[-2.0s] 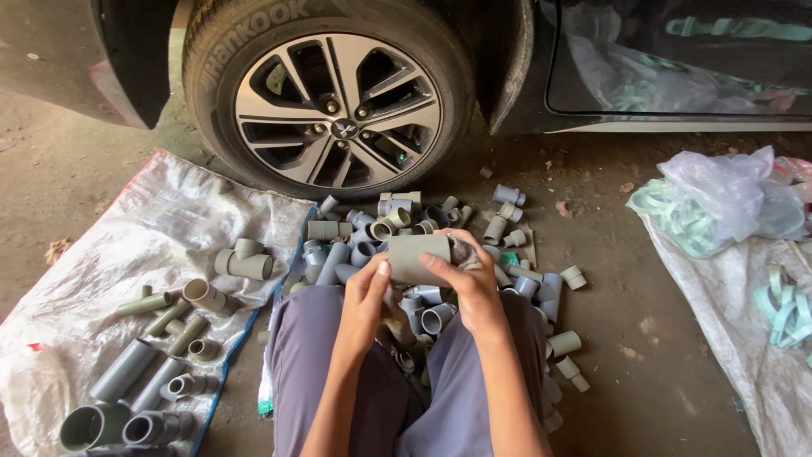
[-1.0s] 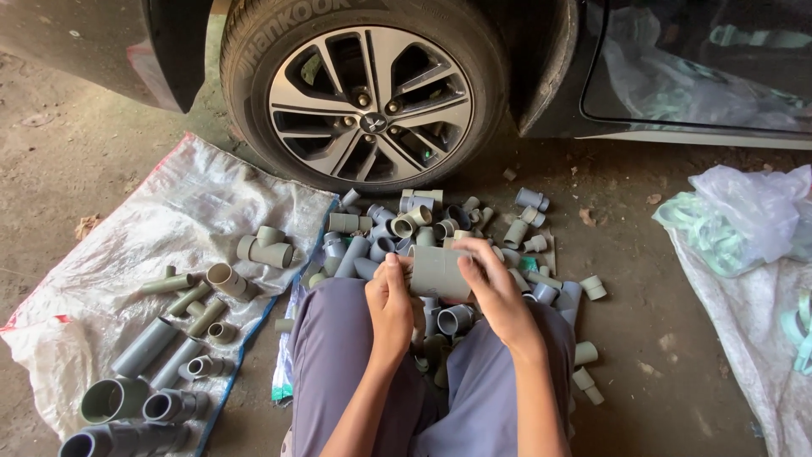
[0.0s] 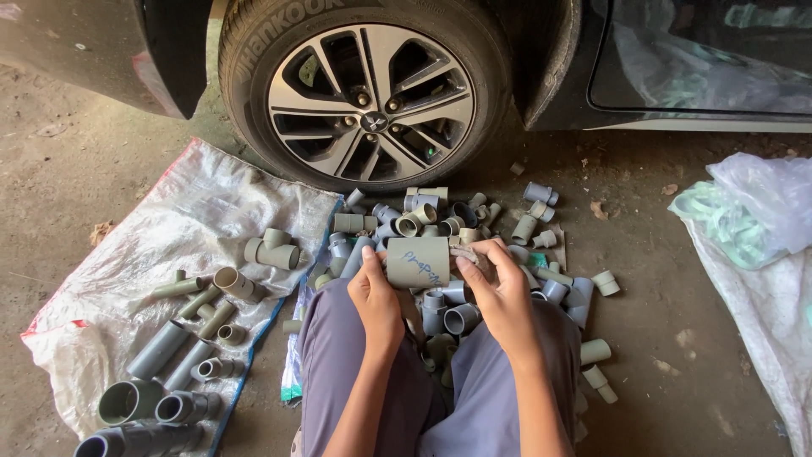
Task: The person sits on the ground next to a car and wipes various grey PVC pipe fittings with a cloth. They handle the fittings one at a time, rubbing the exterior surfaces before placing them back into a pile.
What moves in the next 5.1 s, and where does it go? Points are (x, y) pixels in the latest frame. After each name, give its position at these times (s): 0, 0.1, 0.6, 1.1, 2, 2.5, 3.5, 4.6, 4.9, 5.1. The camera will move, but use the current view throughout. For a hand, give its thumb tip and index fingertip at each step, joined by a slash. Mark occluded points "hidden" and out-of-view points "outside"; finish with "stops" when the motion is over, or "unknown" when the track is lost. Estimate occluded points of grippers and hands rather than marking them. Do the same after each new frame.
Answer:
grey PVC coupling with blue writing: (417, 261) (415, 265) (406, 253) (416, 250) (454, 281) (446, 274) (437, 267) (456, 251) (453, 257) (442, 252)
beige wiping cloth: (464, 255) (464, 259) (445, 282) (439, 257) (465, 310) (460, 301) (439, 291) (464, 265) (496, 253) (485, 260)
left hand: (366, 255)/(404, 260) (366, 252)/(404, 260) (361, 253)/(384, 284) (420, 273)/(410, 235) (463, 320)/(446, 297) (456, 309)/(436, 295) (439, 292)/(431, 290) (441, 275)/(434, 251) (425, 265)/(436, 248) (412, 256)/(423, 233)
right hand: (461, 258)/(462, 254) (456, 261)/(457, 258) (427, 279)/(441, 259) (442, 269)/(440, 258) (465, 276)/(460, 242) (474, 261)/(456, 237) (442, 291)/(455, 225) (487, 253)/(483, 232) (500, 249)/(493, 240) (502, 252)/(495, 242)

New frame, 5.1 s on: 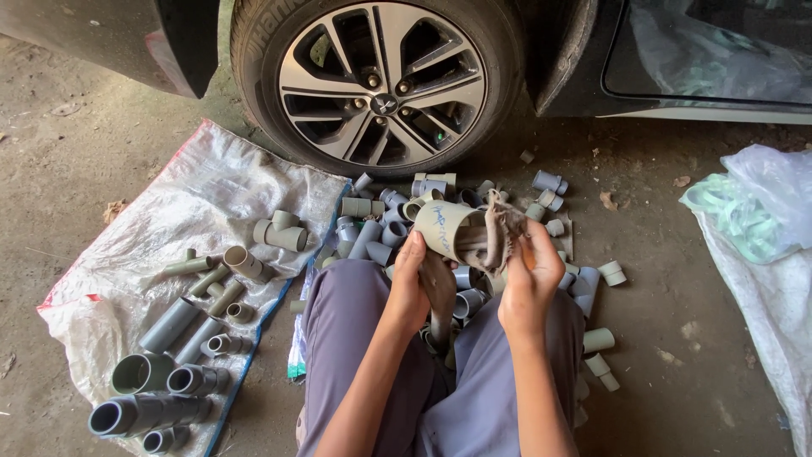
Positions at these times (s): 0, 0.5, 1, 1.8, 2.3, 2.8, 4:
grey PVC coupling with blue writing: (449, 230) (428, 219) (428, 225) (422, 232) (418, 223) (447, 235) (506, 240)
beige wiping cloth: (492, 237) (456, 247) (421, 278) (417, 280) (439, 254) (415, 278) (407, 254)
left hand: (419, 232)/(430, 211) (401, 224)/(407, 204) (394, 242)/(416, 229) (387, 239)/(401, 238) (386, 232)/(403, 231) (402, 251)/(430, 243) (375, 235)/(395, 236)
right hand: (510, 229)/(502, 218) (466, 241)/(464, 212) (484, 244)/(457, 229) (415, 269)/(424, 258) (431, 267)/(461, 211) (453, 261)/(472, 208) (551, 211)/(494, 202)

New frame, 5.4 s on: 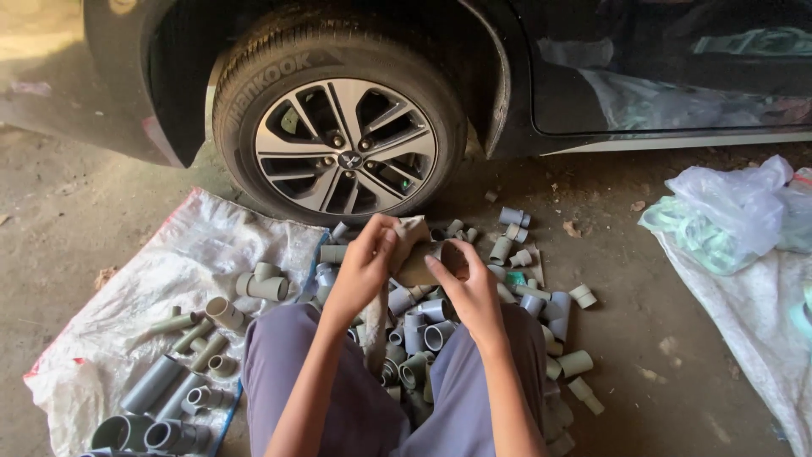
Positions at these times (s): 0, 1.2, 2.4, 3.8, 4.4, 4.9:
grey PVC coupling with blue writing: (431, 261) (413, 269) (409, 261) (409, 262) (401, 267) (417, 256)
beige wiping cloth: (396, 250) (401, 273) (396, 263) (393, 260) (386, 278) (397, 277)
left hand: (389, 233)/(402, 229) (418, 291)/(402, 266) (401, 265)/(393, 258) (405, 265)/(394, 254) (416, 297)/(399, 269) (432, 299)/(416, 255)
right hand: (421, 255)/(441, 238) (400, 277)/(407, 242) (406, 289)/(403, 244) (389, 274)/(419, 238) (396, 288)/(390, 241) (405, 262)/(448, 218)

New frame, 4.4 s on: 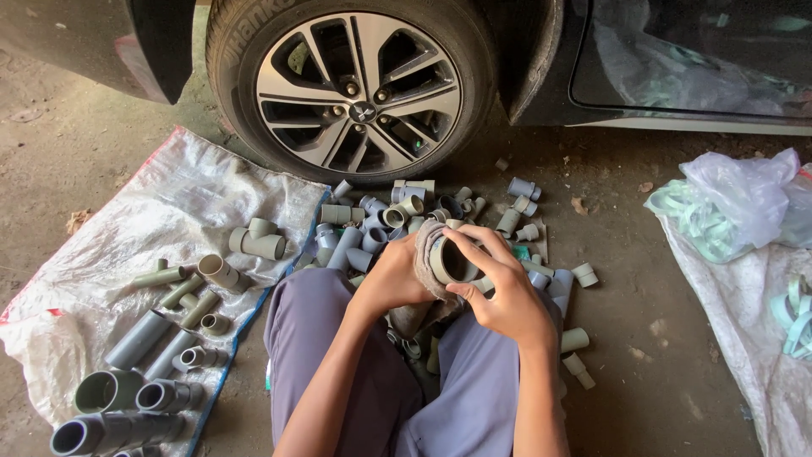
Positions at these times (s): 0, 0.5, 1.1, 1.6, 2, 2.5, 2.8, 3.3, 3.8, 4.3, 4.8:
grey PVC coupling with blue writing: (448, 255) (470, 245) (492, 244) (531, 243) (472, 252) (483, 265) (475, 263) (460, 253) (452, 259) (452, 251) (450, 252)
beige wiping cloth: (425, 264) (442, 265) (456, 269) (446, 260) (422, 233) (450, 244) (453, 263) (443, 251) (433, 256) (432, 246) (433, 246)
left hand: (459, 288)/(440, 255) (484, 296)/(462, 242) (476, 300)/(462, 251) (465, 291)/(443, 210) (456, 300)/(430, 215) (466, 306)/(455, 259) (470, 296)/(450, 255) (467, 277)/(443, 246) (452, 288)/(435, 245) (436, 272)/(427, 238) (427, 269)/(424, 238)
right hand: (444, 280)/(444, 227) (458, 252)/(513, 206) (504, 236)/(544, 206) (575, 254)/(591, 210) (450, 254)/(482, 228) (456, 250)/(486, 242) (466, 250)/(486, 232) (449, 258)/(473, 229) (448, 282)/(451, 234) (441, 268)/(454, 221) (440, 271)/(454, 225)

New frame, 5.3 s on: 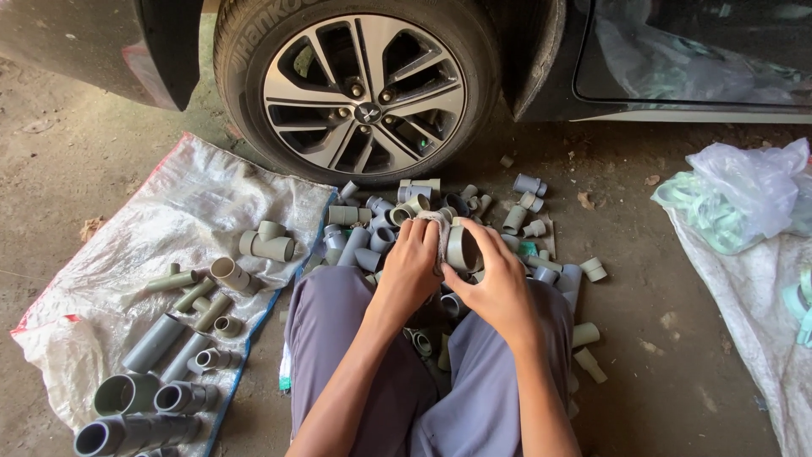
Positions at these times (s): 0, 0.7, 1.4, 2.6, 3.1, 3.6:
grey PVC coupling with blue writing: (458, 248) (472, 259) (498, 251) (213, 213) (167, 229) (175, 251)
beige wiping cloth: (438, 237) (459, 232) (450, 293) (406, 293) hidden hidden
left hand: (430, 264)/(433, 234) (444, 264)/(458, 234) (466, 258)/(463, 233) (391, 300)/(379, 286) unknown
right hand: (443, 270)/(461, 219) (453, 277)/(473, 229) (507, 250)/(527, 221) (225, 213)/(223, 184) (175, 238)/(151, 218) (189, 247)/(163, 235)

